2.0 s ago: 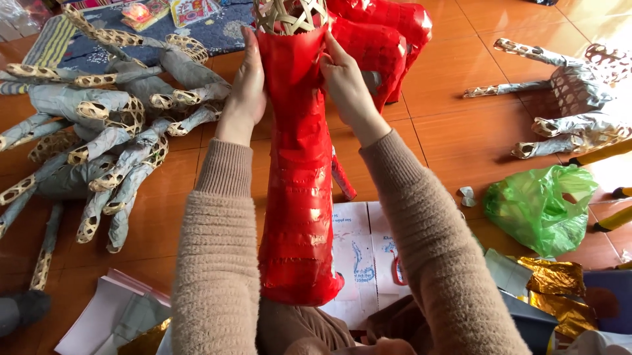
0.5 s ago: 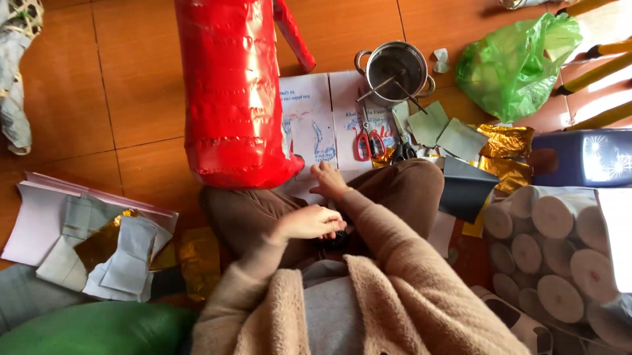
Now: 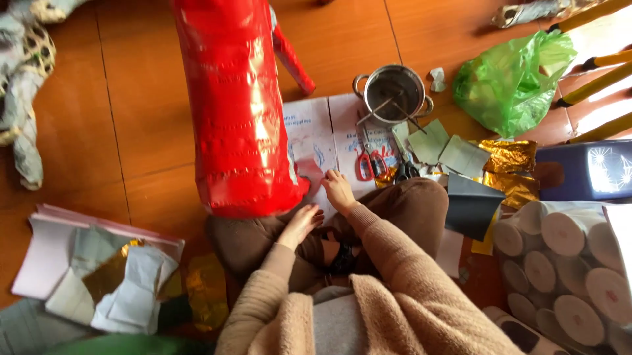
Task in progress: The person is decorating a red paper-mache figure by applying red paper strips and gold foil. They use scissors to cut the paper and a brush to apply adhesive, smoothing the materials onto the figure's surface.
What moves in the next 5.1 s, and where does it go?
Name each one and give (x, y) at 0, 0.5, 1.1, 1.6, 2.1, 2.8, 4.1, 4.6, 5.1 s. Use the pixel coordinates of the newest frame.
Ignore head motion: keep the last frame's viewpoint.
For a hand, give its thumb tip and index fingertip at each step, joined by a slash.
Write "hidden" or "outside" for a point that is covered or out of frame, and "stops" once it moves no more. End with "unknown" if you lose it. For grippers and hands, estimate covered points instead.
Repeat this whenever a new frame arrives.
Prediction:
red paper strip with white back: (310, 174) (308, 147) (328, 175) (324, 169) (337, 155) (323, 175) (316, 178) (315, 173) (315, 171)
thin glue brush: (375, 110) (375, 110) (375, 110) (398, 106) (374, 122) (323, 156) (309, 156) (324, 152) (367, 103)
left hand: (319, 201)/(319, 201) (301, 174)/(312, 180) (321, 196)/(327, 176) (331, 187)/(323, 177) (336, 164)/(326, 145) (327, 185)/(317, 186) (316, 182)/(307, 187) (310, 206)/(315, 194) (323, 197)/(320, 197)
right hand: (321, 183)/(324, 186) (333, 165)/(332, 167) (366, 94)/(357, 94) (396, 135)/(398, 122) (378, 140)/(372, 141) (347, 180)/(338, 168) (332, 181)/(323, 166) (346, 179)/(339, 165) (361, 131)/(353, 119)

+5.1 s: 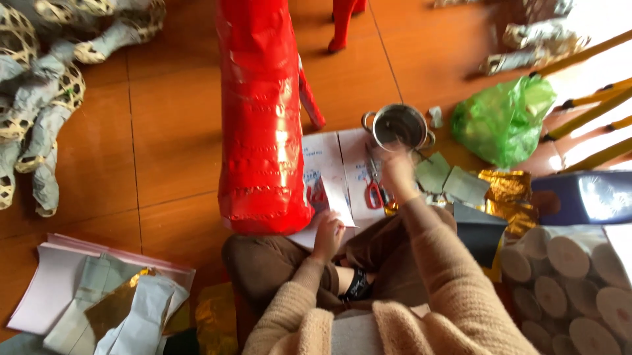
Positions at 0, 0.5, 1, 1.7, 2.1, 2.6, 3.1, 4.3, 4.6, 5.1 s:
red paper-mache horse figure: (262, 118) (262, 118) (262, 118) (262, 118) (262, 118) (261, 76) (261, 79) stops
red paper strip with white back: (336, 201) (333, 235) (356, 217) outside outside outside outside outside outside outside
thin glue brush: (392, 138) (403, 150) stops
left hand: (344, 227)/(341, 227) (349, 247)/(354, 245) (338, 210)/(345, 205) outside outside outside outside outside outside outside
right hand: (381, 163)/(373, 153) (321, 238)/(305, 220) (374, 234)/(358, 219) outside outside outside outside outside outside outside

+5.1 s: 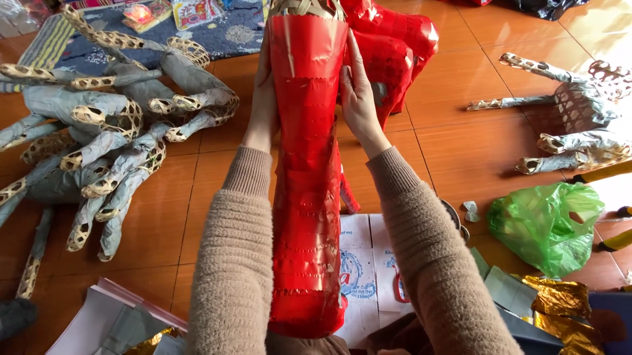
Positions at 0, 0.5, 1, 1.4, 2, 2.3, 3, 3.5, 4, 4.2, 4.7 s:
red paper-mache horse figure: (307, 177) (303, 181) (311, 180) (313, 188) (315, 143) (329, 149) (358, 160) (350, 132) (341, 153) (347, 172) (342, 179)
red paper strip with white back: (308, 47) (311, 61) (311, 61) (314, 63) hidden hidden hidden hidden hidden hidden hidden
left hand: (280, 59)/(265, 26) (234, 151)/(224, 133) (286, 328)/(293, 328) (352, 324)/(353, 323) (264, 263)/(246, 248) (325, 256)/(307, 231) (326, 243)/(312, 228) (321, 237)/(309, 221) (318, 235)/(308, 219) (317, 247)/(304, 222) (225, 316)/(219, 320)
right hand: (343, 66)/(352, 34) (343, 109)/(331, 97) (350, 121)/(343, 108) (339, 190)/(333, 171) (339, 200)/(341, 187) (312, 217)/(324, 205) (375, 240)/(375, 243) (416, 163)/(406, 150) (354, 124)/(376, 128) (378, 161)/(393, 166) (379, 284)/(379, 283)

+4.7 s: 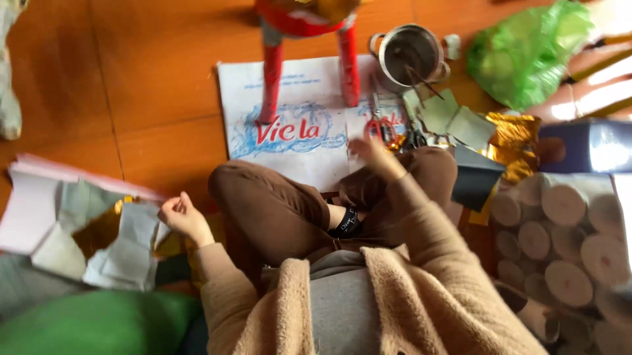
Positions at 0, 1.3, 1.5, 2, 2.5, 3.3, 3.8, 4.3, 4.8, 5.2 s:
short red paper piece with white back: hidden (213, 186) (175, 171) (339, 145) (403, 112) stops
long red paper strips with serrated edge: hidden hidden hidden hidden hidden (445, 221) (513, 231) (402, 189) (346, 182) (338, 188)
left hand: (184, 194)/(178, 199) (211, 188)/(201, 190) (173, 177)/(151, 175) (321, 170)/(324, 154) (325, 163)/(325, 159) (352, 160)/(349, 158) (360, 154)/(361, 151) (367, 182)/(389, 213) (349, 174)/(363, 186) (340, 189)/(353, 202)
right hand: (350, 146)/(349, 146) (338, 154)/(336, 150) (335, 154)/(333, 150) (353, 151)/(350, 130) (434, 134)/(442, 122) (441, 235)/(463, 236) (534, 249)/(538, 242) (333, 239)/(331, 231) (334, 249)/(324, 239) (373, 130)/(376, 115)

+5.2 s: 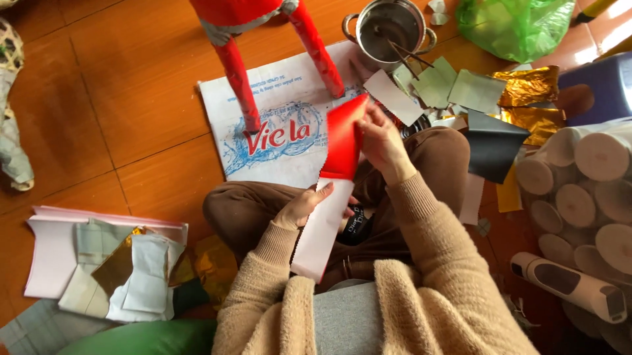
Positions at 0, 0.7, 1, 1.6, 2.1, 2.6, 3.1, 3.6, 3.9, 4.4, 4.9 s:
red-handled scissors: (367, 111) (367, 111) (367, 111) (367, 111) (367, 111) (367, 111) (367, 111) (367, 111) (366, 99) (361, 166) (369, 166)
long red paper strips with serrated edge: (333, 187) (314, 204) (315, 203) (319, 203) (300, 161) (280, 151) (283, 147) (284, 154) (293, 157) (296, 172) (299, 177)
left hand: (334, 188)/(352, 199) (306, 156)/(327, 141) (304, 161)/(332, 151) (314, 180)/(320, 161) (287, 133)/(299, 126) (255, 129)/(263, 117) (258, 129)/(265, 116) (262, 130)/(282, 126) (267, 126)/(295, 123) (275, 133)/(309, 143) (289, 140)/(319, 149)
right hand: (358, 121)/(359, 104) (334, 157)/(335, 153) (336, 152)/(338, 152) (340, 149)/(341, 152) (324, 159)/(319, 155) (318, 174)/(320, 163) (322, 170)/(318, 149) (357, 136)/(353, 128) (371, 117)/(374, 91) (363, 184)/(356, 179) (367, 182)/(368, 179)

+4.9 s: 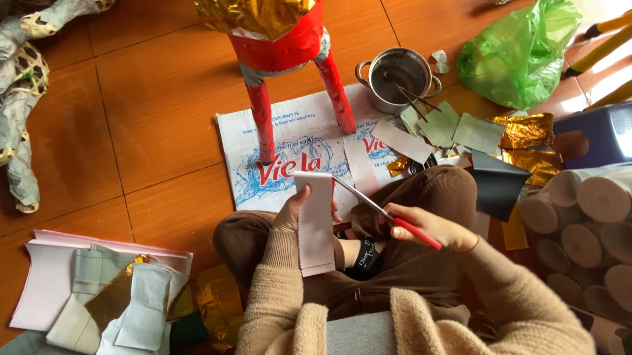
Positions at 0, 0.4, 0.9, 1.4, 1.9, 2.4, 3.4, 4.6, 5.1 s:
thin glue brush: (411, 103) (411, 103) (411, 103) (411, 103) (411, 103) (411, 103) (411, 103) (395, 102) (376, 111)
red-handled scissors: (388, 216) (381, 213) (367, 181) (348, 220) (358, 233) (347, 221) (379, 165) stops
long red paper strips with serrated edge: (315, 223) (329, 232) (335, 228) (338, 181) (303, 176) (309, 174) (327, 190) (339, 183) (336, 175)
left hand: (307, 186)/(335, 194) (336, 201)/(346, 202) (338, 192)/(346, 190) (311, 175)/(346, 186) (314, 181)/(310, 169) (310, 179)/(299, 161) (312, 177)/(298, 160) (327, 201)/(319, 192) (311, 190)/(307, 190)
right hand: (387, 232)/(385, 228) (386, 218)/(383, 234) (355, 206)/(363, 172) (343, 219)/(342, 206) (345, 239)/(344, 220) (345, 234)/(339, 233) (371, 164)/(379, 163) (402, 138)/(399, 121) (385, 136)/(378, 139)

